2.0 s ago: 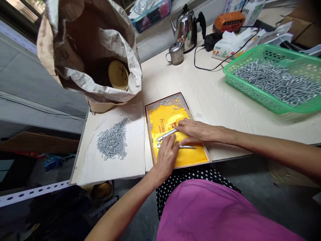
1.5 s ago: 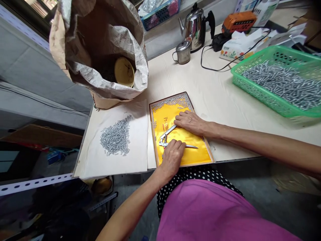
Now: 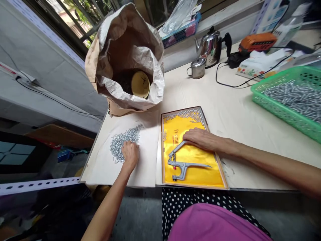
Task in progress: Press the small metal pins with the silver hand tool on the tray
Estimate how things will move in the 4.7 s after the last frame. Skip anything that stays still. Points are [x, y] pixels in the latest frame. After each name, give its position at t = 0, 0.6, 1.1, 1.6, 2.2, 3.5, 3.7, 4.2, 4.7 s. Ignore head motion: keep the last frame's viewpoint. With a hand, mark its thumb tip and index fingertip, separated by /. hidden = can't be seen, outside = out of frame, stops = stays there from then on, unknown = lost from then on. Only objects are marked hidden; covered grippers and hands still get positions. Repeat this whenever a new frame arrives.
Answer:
silver hand press pliers: [179, 161] [174, 155] [181, 157] [182, 159] [182, 159] [183, 160] [183, 159] [190, 150] [191, 150]
small metal pin: hidden [141, 144] [173, 159] [176, 169] [177, 169] [173, 168] [173, 167] hidden hidden
left hand: [137, 145]/[136, 148] [139, 146]/[140, 147] [174, 160]/[172, 162] [179, 169]/[175, 173] [179, 170]/[176, 172] [177, 167]/[174, 170] [172, 166]/[174, 169] [180, 171]/[182, 172] [179, 175]/[179, 180]
right hand: [183, 141]/[188, 143] [178, 137]/[181, 139] [187, 140]/[188, 141] [187, 141]/[188, 141] [188, 140]/[189, 141] [199, 168]/[196, 172] [199, 165]/[197, 169] [207, 154]/[207, 160] [207, 154]/[208, 159]

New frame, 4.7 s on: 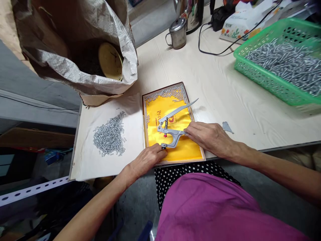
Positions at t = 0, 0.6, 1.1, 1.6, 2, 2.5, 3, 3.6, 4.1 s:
silver hand press pliers: [173, 131] [174, 130] [174, 131] [174, 131] [170, 134] [170, 133] [170, 134] [165, 132] [165, 133]
left hand: [165, 157]/[165, 161] [166, 159]/[164, 162] [165, 156]/[167, 160] [161, 159]/[161, 166] [159, 160]/[160, 166] [156, 160]/[156, 163] [144, 150]/[144, 154] stops
right hand: [188, 133]/[190, 137] [189, 134]/[190, 137] [189, 136]/[190, 138] [189, 137]/[189, 138] [184, 139]/[185, 141] [184, 139]/[186, 140] [185, 138]/[186, 141] [179, 133]/[181, 137] [180, 134]/[180, 138]

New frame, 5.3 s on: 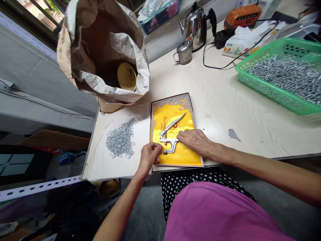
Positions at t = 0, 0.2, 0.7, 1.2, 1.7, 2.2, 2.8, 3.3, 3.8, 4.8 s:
silver hand press pliers: [171, 139] [170, 140] [170, 139] [170, 140] [170, 140] [176, 137] [178, 139] [168, 135] [169, 136] [168, 144]
left hand: [160, 145]/[161, 149] [166, 146]/[163, 151] [167, 146]/[165, 150] [168, 148]/[165, 152] [169, 148]/[165, 152] [178, 144]/[175, 128] [178, 144]/[178, 139] [179, 145]/[178, 146] [167, 154]/[163, 154] [131, 144]/[133, 145]
right hand: [182, 139]/[182, 142] [182, 140]/[181, 143] [181, 140]/[181, 143] [179, 143]/[176, 135] [180, 140]/[177, 128] [182, 142]/[177, 129] [181, 143]/[182, 135] [174, 124]/[176, 125] [179, 117]/[184, 119] [173, 125]/[176, 127]

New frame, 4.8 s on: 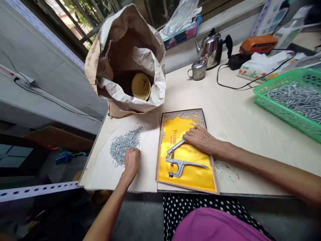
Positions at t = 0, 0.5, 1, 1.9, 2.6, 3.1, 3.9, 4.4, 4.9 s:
silver hand press pliers: [177, 159] [178, 161] [178, 160] [179, 161] [187, 159] [186, 158] [178, 154] [176, 159] [176, 159]
left hand: [137, 153]/[139, 155] [171, 166]/[170, 168] [171, 169]/[170, 172] [170, 168]/[170, 172] [190, 166]/[186, 153] [189, 165]/[184, 154] [190, 170]/[187, 169] [138, 146]/[139, 148] [155, 154]/[155, 155]
right hand: [185, 139]/[187, 141] [187, 141]/[187, 142] [188, 141]/[186, 142] [188, 164]/[182, 147] [190, 164]/[191, 154] [191, 158]/[191, 155] [189, 148]/[188, 145] [190, 142]/[185, 142] [189, 142]/[185, 142]

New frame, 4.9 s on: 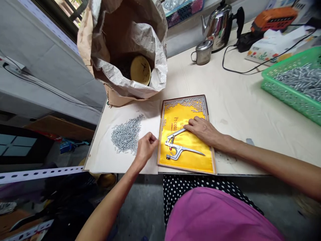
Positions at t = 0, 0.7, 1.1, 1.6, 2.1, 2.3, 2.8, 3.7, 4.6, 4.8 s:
silver hand press pliers: [177, 145] [177, 145] [177, 145] [178, 144] [178, 146] [178, 145] [186, 144] [176, 147] stops
small metal pin: [158, 140] [170, 150] [171, 151] [171, 152] [170, 153] [170, 153] hidden hidden hidden hidden
small metal pin: hidden hidden hidden hidden hidden hidden hidden hidden [150, 137] [157, 138]
left hand: [156, 140]/[155, 142] [172, 148]/[169, 152] [171, 150]/[170, 153] [169, 152]/[170, 154] [170, 152]/[170, 154] [167, 148]/[167, 150] [185, 151]/[186, 136] [160, 141]/[159, 140] [147, 138]/[148, 140] [156, 139]/[156, 141]
right hand: [190, 129]/[186, 129] [189, 128]/[186, 129] [189, 128]/[186, 129] [187, 144]/[185, 128] [188, 150]/[185, 132] [189, 149]/[185, 135] [191, 151]/[191, 138] [191, 150]/[188, 146] [193, 147]/[191, 151] [193, 146]/[191, 151]

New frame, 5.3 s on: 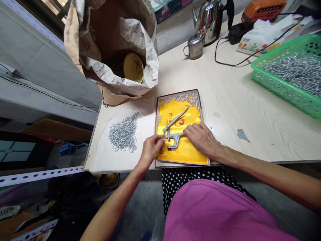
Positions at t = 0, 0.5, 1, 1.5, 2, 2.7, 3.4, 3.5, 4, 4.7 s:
silver hand press pliers: [174, 135] [176, 135] [175, 135] [175, 136] [175, 137] [174, 139] [177, 140] [179, 139] [183, 138] [174, 133]
small metal pin: [165, 139] [169, 143] [168, 142] [169, 144] [170, 145] [172, 149] hidden hidden hidden hidden
left hand: [165, 140]/[165, 138] [169, 142]/[167, 146] [168, 142]/[165, 148] [172, 143]/[167, 148] [173, 145]/[169, 148] [173, 149]/[170, 155] [177, 145]/[172, 138] [182, 144]/[178, 130] [186, 138]/[184, 137] [185, 146]/[186, 146]
right hand: [187, 134]/[186, 136] [187, 136]/[186, 138] [188, 136]/[187, 137] [188, 135]/[187, 138] [185, 133]/[185, 135] [176, 131]/[176, 123] [184, 141]/[176, 126] [185, 143]/[178, 125] [186, 136]/[186, 136] [185, 123]/[184, 123]

